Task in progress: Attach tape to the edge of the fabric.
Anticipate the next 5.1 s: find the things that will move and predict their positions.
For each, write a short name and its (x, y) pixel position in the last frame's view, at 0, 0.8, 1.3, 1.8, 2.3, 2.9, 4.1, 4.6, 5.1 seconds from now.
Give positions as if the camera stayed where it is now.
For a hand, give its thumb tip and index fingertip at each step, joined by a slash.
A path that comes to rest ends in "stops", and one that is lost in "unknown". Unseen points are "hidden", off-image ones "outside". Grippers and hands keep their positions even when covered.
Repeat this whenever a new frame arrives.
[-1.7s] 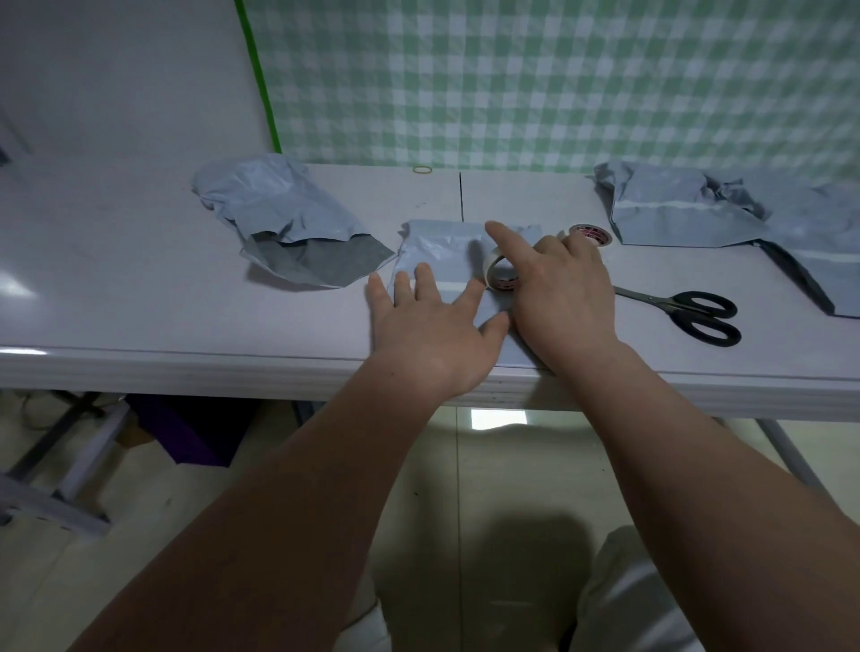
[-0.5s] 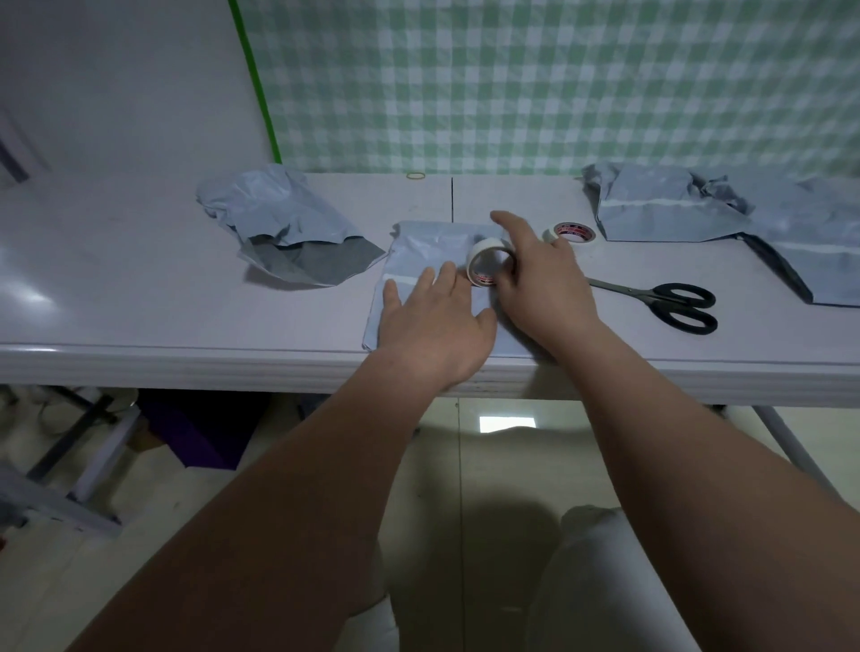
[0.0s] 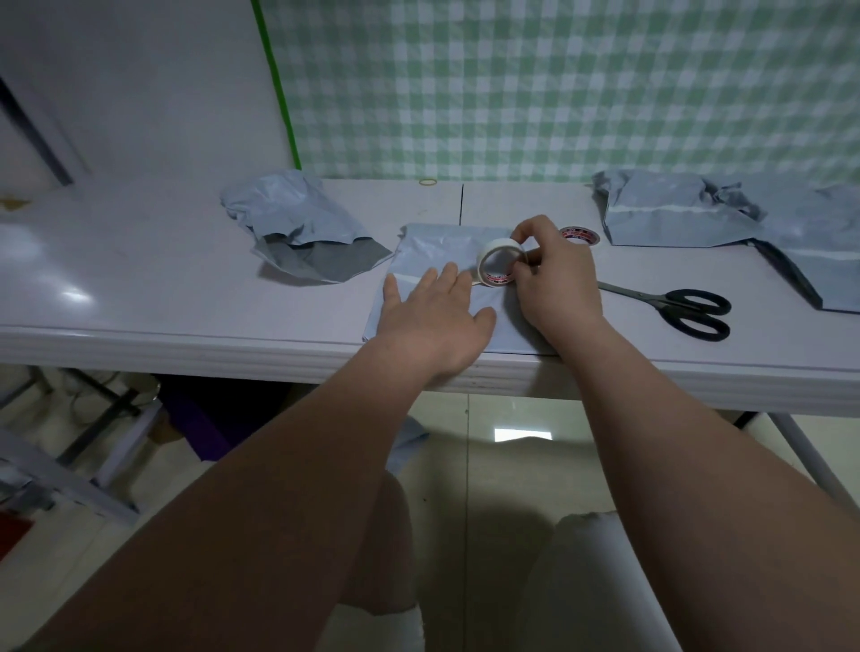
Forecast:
white tape roll: (501, 262) (532, 261) (523, 264) (526, 262) (534, 263) (568, 263) (561, 256) (561, 260) (576, 266)
left hand: (485, 302)/(464, 264) (480, 303)/(465, 265) (512, 303)/(496, 271) (529, 299)/(504, 268) (531, 307)/(502, 266) (532, 307)/(502, 267) (556, 310)/(522, 268) (554, 311)/(533, 272) (559, 308)/(540, 273)
right hand: (520, 266)/(507, 244) (568, 257)/(542, 228) (547, 263)/(529, 231) (541, 275)/(529, 252) (552, 265)/(546, 248) (605, 263)/(584, 235) (577, 245)/(566, 234) (590, 250)/(563, 227) (606, 263)/(574, 230)

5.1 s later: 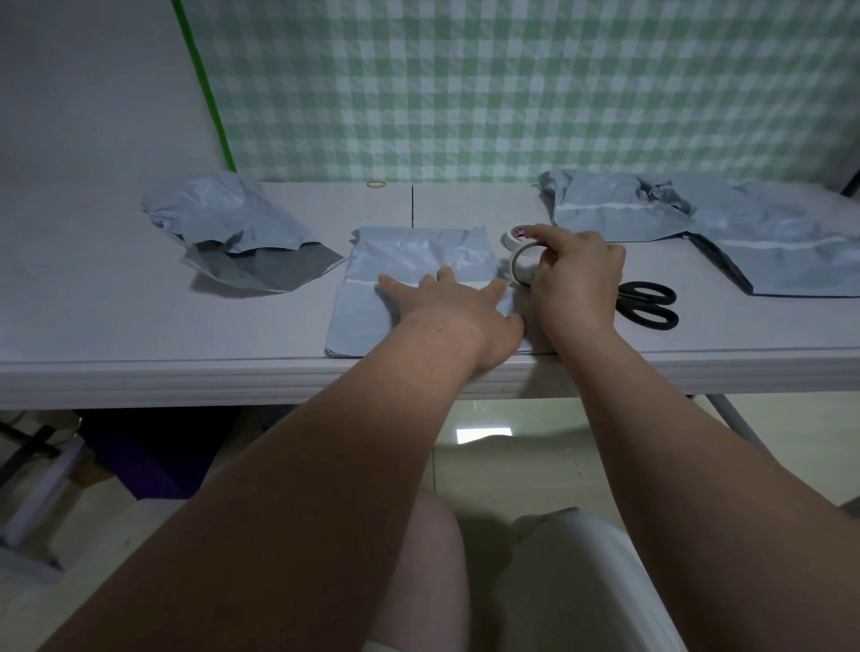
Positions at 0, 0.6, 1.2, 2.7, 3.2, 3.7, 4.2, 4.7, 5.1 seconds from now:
gray sheet with white tape strip: (422, 285) (412, 285) (404, 280) stops
white tape roll: (532, 263) (527, 260) (530, 259) (496, 271) (464, 258) (445, 258) (450, 261) stops
black-handled scissors: (630, 301) (630, 301) (630, 301) (630, 301) (591, 303) (515, 308) (505, 319) (491, 320) (490, 322)
left hand: (520, 306)/(498, 272) (479, 299)/(472, 266) (395, 297)/(374, 265) (484, 268)/(482, 279) (453, 263)/(468, 259) (432, 267)/(442, 255) (433, 267)/(444, 254) stops
right hand: (561, 259)/(527, 228) (490, 275)/(524, 238) (497, 274)/(533, 237) (540, 262)/(543, 238) (622, 304)/(624, 288) (511, 281)/(506, 309) (510, 288)/(500, 327) (490, 288)/(475, 317) (486, 289)/(480, 317)

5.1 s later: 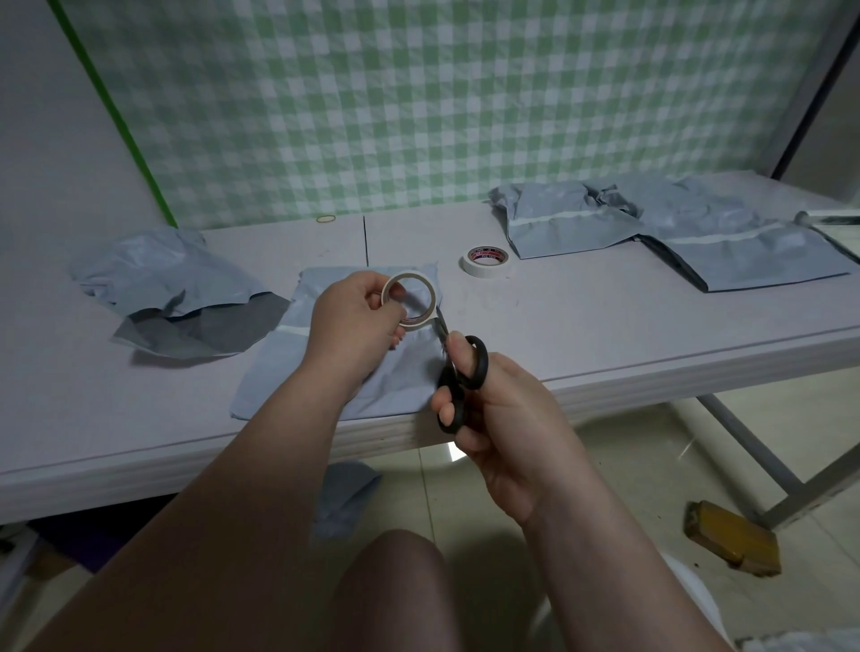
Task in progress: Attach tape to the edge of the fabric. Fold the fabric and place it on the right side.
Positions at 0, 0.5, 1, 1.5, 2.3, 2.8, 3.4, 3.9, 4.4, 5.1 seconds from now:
gray sheet with white tape strip: (352, 335) (352, 335) (352, 335) (352, 335) (349, 340) (366, 334) (432, 238) (585, 170) (615, 200) (600, 231)
white tape roll: (410, 298) (408, 298) (404, 295) (386, 280) (282, 321) (213, 348) stops
black-handled scissors: (454, 364) (454, 362) (461, 367) (525, 321) (539, 334) stops
left hand: (391, 306)/(406, 295) (389, 306)/(405, 296) (384, 303)/(400, 295) (385, 289)/(385, 282) (247, 328)/(267, 300) (324, 326)/(341, 320) (394, 255)/(398, 273) (508, 193)/(490, 158) (550, 230)/(557, 196) (557, 246)/(543, 205)
right hand: (445, 333)/(444, 359) (450, 331)/(443, 357) (448, 347)/(470, 375) (554, 320)/(542, 321) (394, 343)/(416, 345) (420, 316)/(441, 316) (460, 187)/(440, 189) (619, 162)/(618, 159) (644, 191)/(656, 180) (569, 208)/(569, 197)

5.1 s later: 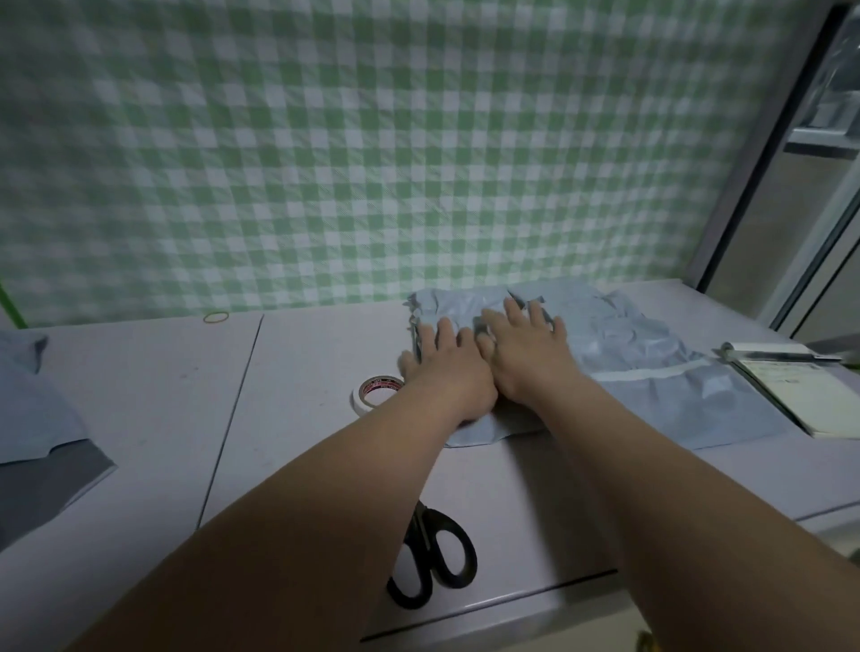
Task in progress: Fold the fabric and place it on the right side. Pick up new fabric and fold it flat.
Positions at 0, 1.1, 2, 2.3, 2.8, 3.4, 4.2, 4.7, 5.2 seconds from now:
gray sheet with white tape strip: (517, 360) (499, 358) stops
gray sheet with dark inner flap: (34, 437) (34, 437) (24, 412) (145, 406) (268, 471) (222, 476) (277, 548) (278, 583) (323, 570)
white tape roll: outside outside (7, 512) (280, 423) (338, 430) (405, 437) stops
left hand: (472, 372)/(461, 320) (272, 380)/(291, 369) outside (103, 496)/(149, 425) (136, 547)/(213, 504) outside (199, 426)/(229, 388) (190, 460)/(194, 447) (155, 442)/(166, 460)
right hand: (486, 330)/(489, 312) (346, 368)/(353, 341) outside/(20, 507) (261, 425)/(302, 396) (397, 414)/(416, 401) (221, 494)/(224, 455) (207, 437)/(215, 400) (179, 489)/(201, 434) (187, 474)/(202, 404)

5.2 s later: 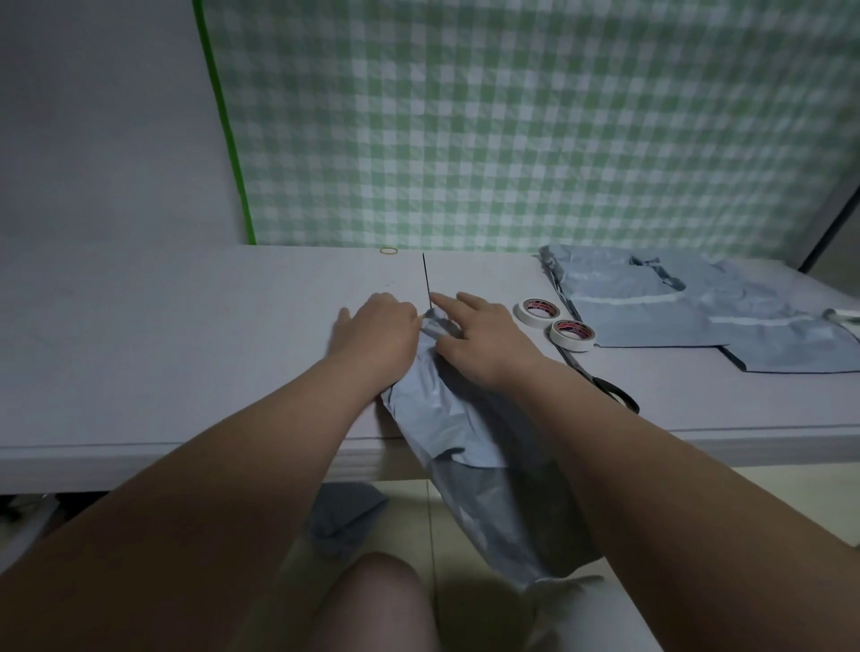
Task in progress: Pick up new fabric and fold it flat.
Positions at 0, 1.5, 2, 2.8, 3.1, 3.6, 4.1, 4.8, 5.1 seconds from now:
gray sheet with dark inner flap: (477, 437) (446, 415) (421, 396) (420, 390) (420, 389) (421, 392) (421, 391) (421, 395) (420, 399)
left hand: (407, 314)/(405, 330) (420, 367)/(435, 338) (400, 356)/(390, 322) (419, 360)/(406, 319) (417, 337)/(398, 322) (421, 365)/(405, 319) (393, 372)/(376, 337) (347, 458)/(379, 405) (342, 454)/(371, 425)
right hand: (436, 333)/(432, 295) (427, 371)/(429, 332) (402, 361)/(417, 327) (425, 353)/(438, 319) (434, 328)/(445, 325) (427, 353)/(442, 317) (440, 362)/(451, 328) (417, 427)/(428, 373) (451, 552)/(449, 394)

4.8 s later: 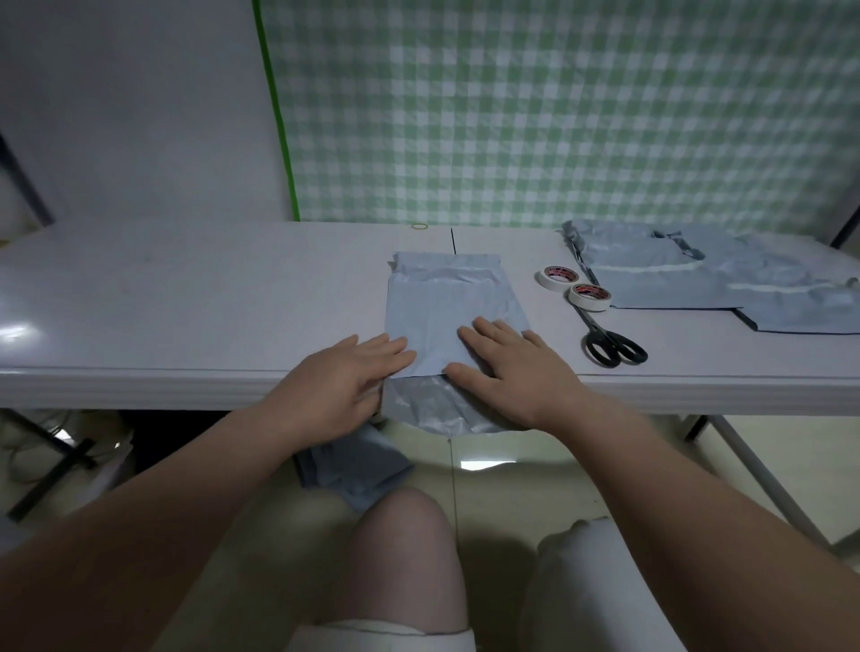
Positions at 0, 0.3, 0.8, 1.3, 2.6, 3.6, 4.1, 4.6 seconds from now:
gray sheet with dark inner flap: (450, 339) (449, 340) (449, 336) (455, 304) (454, 311) stops
left hand: (387, 388)/(414, 348) (384, 381)/(406, 364) (379, 350)/(397, 352) (377, 293)/(369, 326) (453, 332)/(441, 298) (458, 340)/(444, 294) (454, 335)/(424, 298) (438, 338)/(397, 300)
right hand: (446, 363)/(456, 323) (475, 459)/(474, 340) (519, 380)/(508, 349) (529, 298)/(536, 330) (527, 310)/(530, 328) (440, 322)/(442, 315) (464, 330)/(477, 311) (459, 334)/(494, 303)

